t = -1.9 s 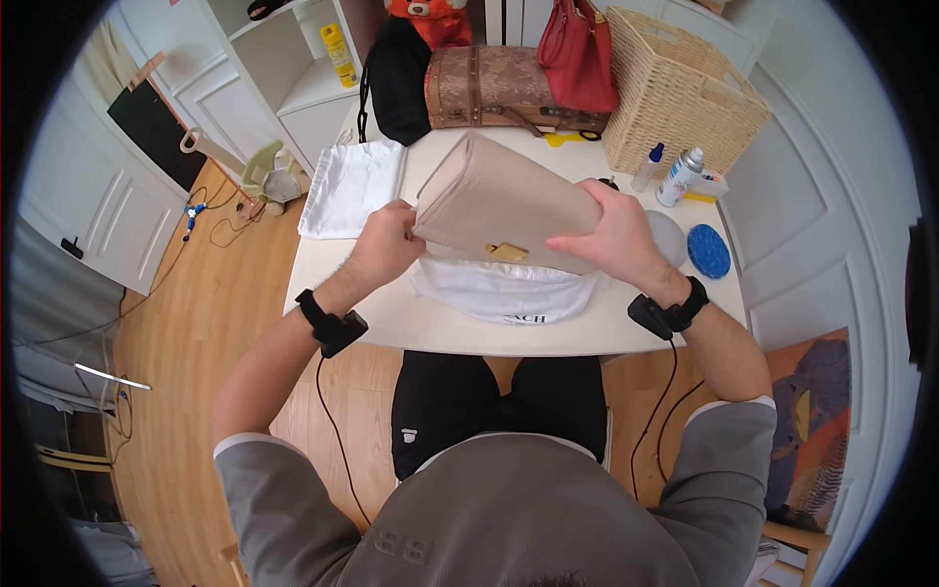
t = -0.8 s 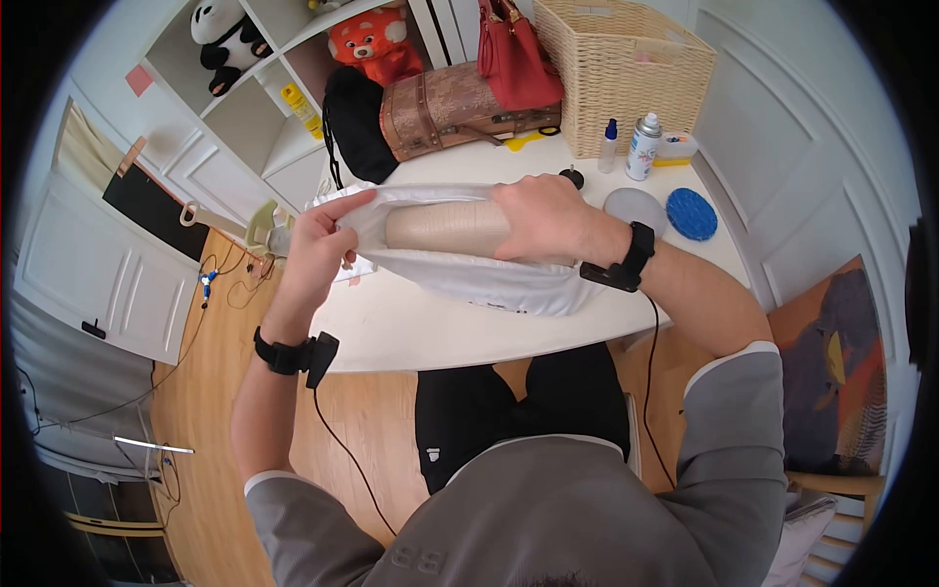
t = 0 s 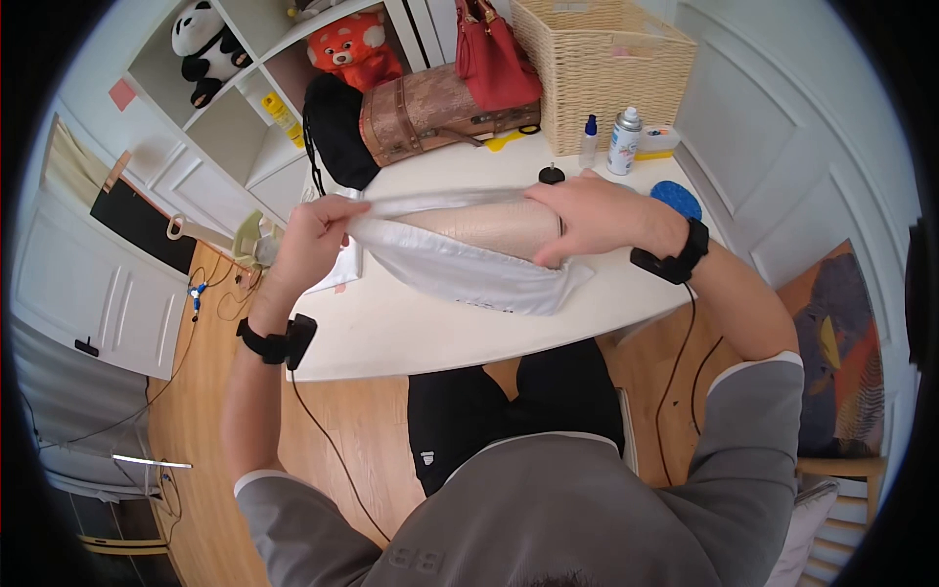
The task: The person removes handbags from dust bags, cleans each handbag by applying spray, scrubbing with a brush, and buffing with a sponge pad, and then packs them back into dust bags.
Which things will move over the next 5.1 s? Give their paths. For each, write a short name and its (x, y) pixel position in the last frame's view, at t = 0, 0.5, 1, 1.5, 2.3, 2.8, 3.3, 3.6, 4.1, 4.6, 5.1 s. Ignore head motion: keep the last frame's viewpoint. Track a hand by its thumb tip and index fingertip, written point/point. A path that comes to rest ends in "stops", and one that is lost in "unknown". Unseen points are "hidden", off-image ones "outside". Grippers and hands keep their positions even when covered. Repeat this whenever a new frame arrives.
white Coach drawstring dust bag: (469, 273) (474, 275) (460, 227) (453, 237) (458, 247) (453, 242) (469, 233) (476, 238) (478, 235) (359, 116) (415, 83)
left hand: (340, 222)/(366, 203) (353, 243)/(362, 237) (302, 212)/(293, 204) (296, 227)/(289, 217) (230, 217)/(241, 219) (433, 266)/(431, 180) (467, 267)/(472, 158) (469, 263)/(476, 192) (463, 255)/(450, 222) (335, 108)/(332, 115) (383, 68)/(395, 71)
right hand: (541, 264)/(536, 211) (602, 260)/(599, 255) (582, 173)/(575, 164) (609, 153)/(597, 158) (663, 117)/(652, 118) (479, 260)/(471, 201) (472, 249)/(460, 196) (466, 189)/(480, 173) (504, 143)/(518, 128) (513, 132)/(526, 120) (515, 129)/(535, 122)

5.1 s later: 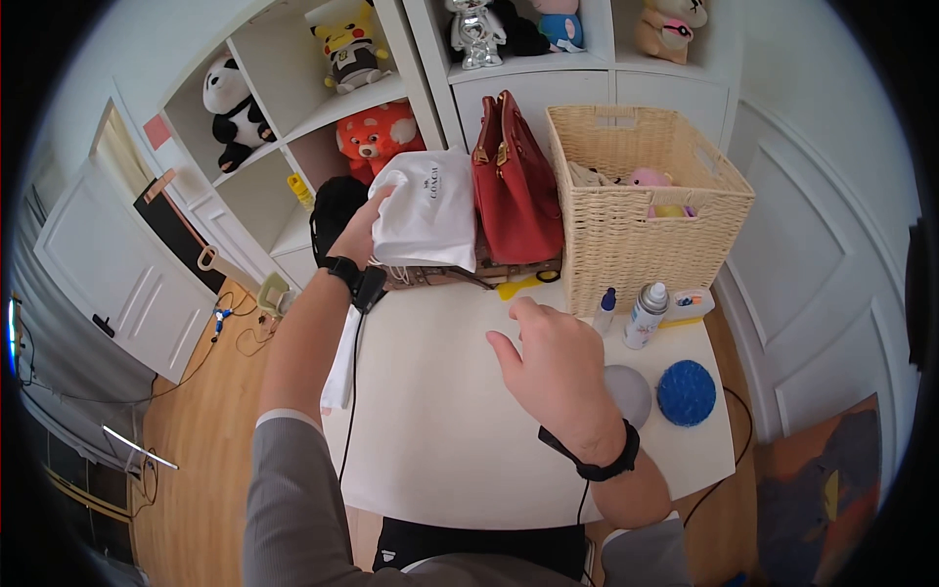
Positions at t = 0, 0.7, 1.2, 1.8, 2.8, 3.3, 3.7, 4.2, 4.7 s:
red leather handbag: (514, 191) (514, 191) (514, 191) (514, 191) (514, 156) (444, 175) (421, 416) (435, 408) (437, 406)
left hand: (392, 189)/(407, 191) (352, 217)/(334, 206) (387, 390)/(385, 364) (432, 445)/(443, 366) (441, 445)/(451, 361) (412, 362)/(403, 353) (303, 339)/(339, 339) (361, 371)/(360, 358) (383, 382)/(378, 364)
right hand: (494, 339)/(521, 332) (478, 351)/(500, 342) (463, 387)/(482, 366) (481, 415)/(486, 365) (496, 147)/(524, 129) (440, 212)/(467, 152) (466, 448)/(473, 391) (481, 433)/(486, 358) (422, 390)/(465, 374)

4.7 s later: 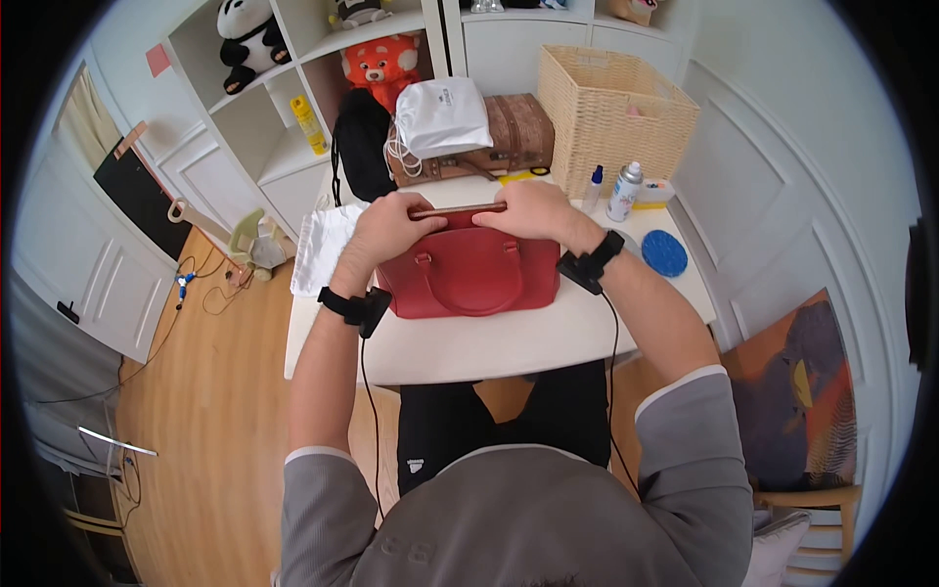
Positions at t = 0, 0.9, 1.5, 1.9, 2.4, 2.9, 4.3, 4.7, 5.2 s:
left hand: (441, 222)/(428, 214) (409, 228)/(436, 207) (395, 222)/(407, 205) (394, 231)/(420, 210) (396, 233)/(421, 219) (388, 230)/(371, 228) (406, 237)/(389, 252) (379, 247)/(386, 252) (369, 249)/(391, 243)
right hand: (478, 222)/(506, 216) (501, 225)/(497, 205) (496, 225)/(497, 203) (493, 225)/(498, 205) (491, 223)/(499, 202) (484, 220)/(498, 211) (517, 224)/(548, 234) (539, 219)/(529, 198) (552, 217)/(524, 202)

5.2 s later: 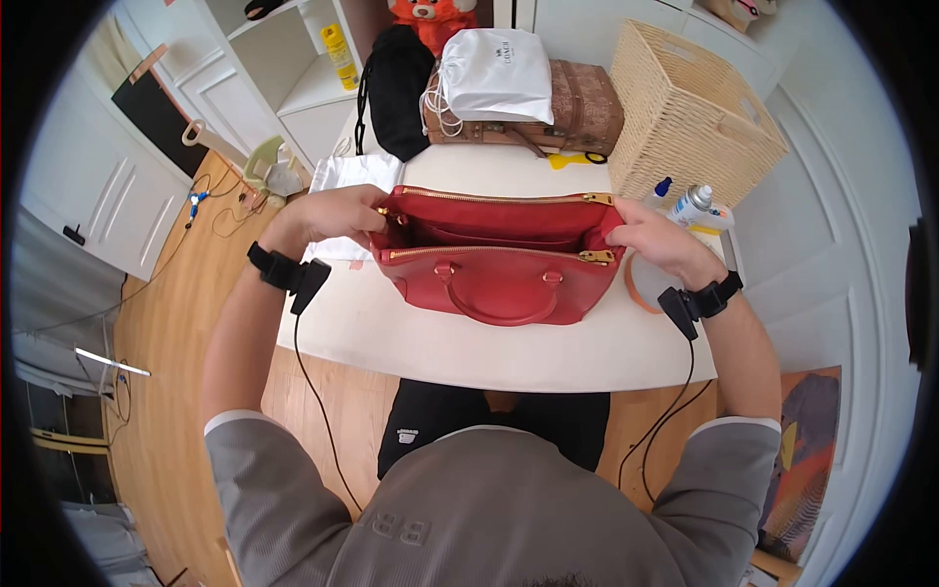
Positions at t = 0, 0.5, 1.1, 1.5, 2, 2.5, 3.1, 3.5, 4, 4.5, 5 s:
red leather handbag: (497, 258) (499, 261) (499, 260) (498, 259) (498, 262) (489, 271) (499, 263) (502, 239) (502, 232) (503, 236) (507, 229)
left hand: (382, 230)/(411, 222) (385, 228)/(409, 223) (387, 230)/(409, 225) (388, 228)/(412, 224) (409, 212)/(405, 204) (469, 265)/(464, 194) (438, 240)/(436, 197) (450, 190)/(443, 171) (440, 172)/(442, 165) (434, 182)/(442, 167) (437, 181)/(443, 162)
right hand: (609, 240)/(578, 208) (608, 240)/(582, 211) (606, 240)/(576, 207) (604, 236)/(579, 207) (592, 223)/(600, 199) (527, 261)/(555, 202) (532, 243)/(573, 222) (536, 178)/(567, 179) (554, 148)/(568, 161) (566, 148)/(572, 162) (690, 195)/(736, 187)

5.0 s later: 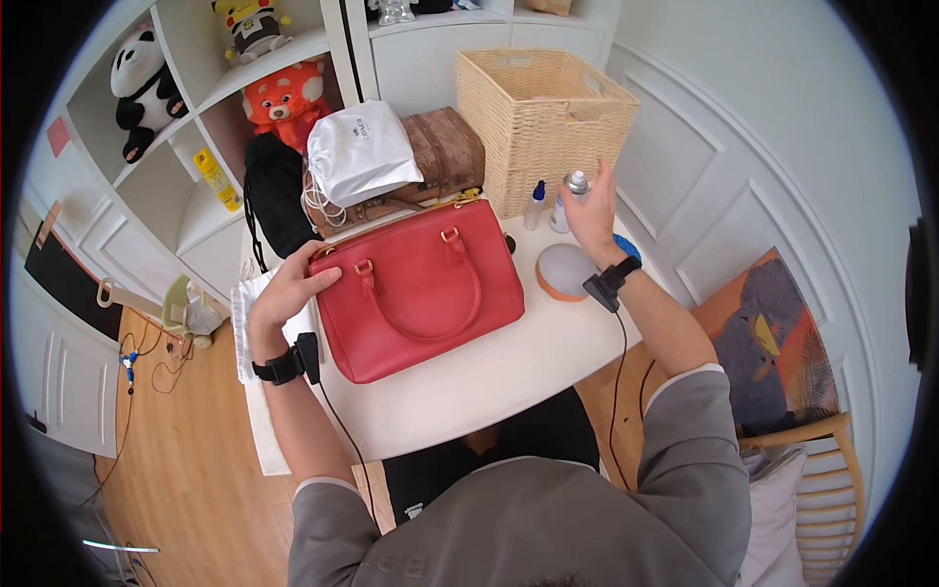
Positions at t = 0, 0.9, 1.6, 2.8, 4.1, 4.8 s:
red leather handbag: (418, 289) (415, 289) (417, 290) (395, 298) (410, 285) (408, 288)
white and blue aerosol spray can: (568, 203) (593, 215) (578, 242) (408, 301) (443, 351) (494, 279)
left hand: (342, 271)/(341, 253) (342, 271)/(339, 252) (343, 270)/(340, 250) (333, 255)/(338, 245) stops
right hand: (563, 186)/(600, 158) (589, 201)/(615, 153) (566, 233)/(583, 202) (415, 317)/(365, 294) (453, 357)/(417, 350) (487, 300)/(455, 273)

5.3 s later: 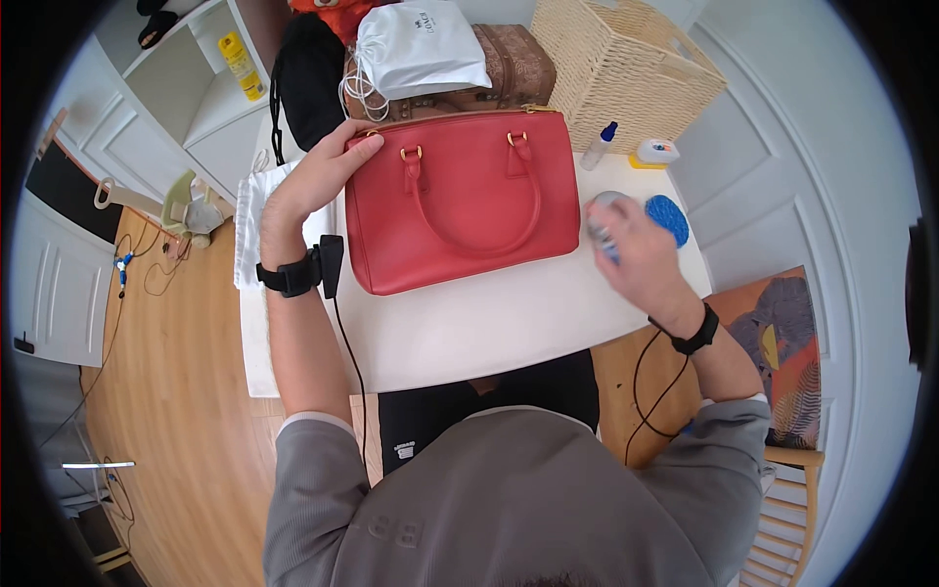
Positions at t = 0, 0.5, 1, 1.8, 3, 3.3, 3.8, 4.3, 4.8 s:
red leather handbag: (462, 198) (471, 202) (483, 211) (517, 232) (479, 246) (477, 203) (465, 206) (470, 209) (473, 209)
white and blue aerosol spray can: (605, 238) (643, 240) (638, 252) (661, 281) (577, 317) (571, 321) (596, 266) (573, 118) (577, 121)
left hand: (380, 137)/(379, 129) (398, 152)/(395, 122) (387, 175)/(420, 135) (492, 210)/(534, 181) (455, 205)/(451, 234) (423, 180)/(413, 191) (419, 164)/(408, 158) (408, 178)/(395, 193) (417, 183)/(395, 205)
right hand: (604, 245)/(592, 204) (630, 249)/(647, 192) (628, 269)/(645, 210) (648, 296)/(670, 239) (584, 324)/(568, 283) (572, 340)/(554, 315) (578, 280)/(581, 232) (558, 124)/(568, 78) (564, 129)/(572, 82)

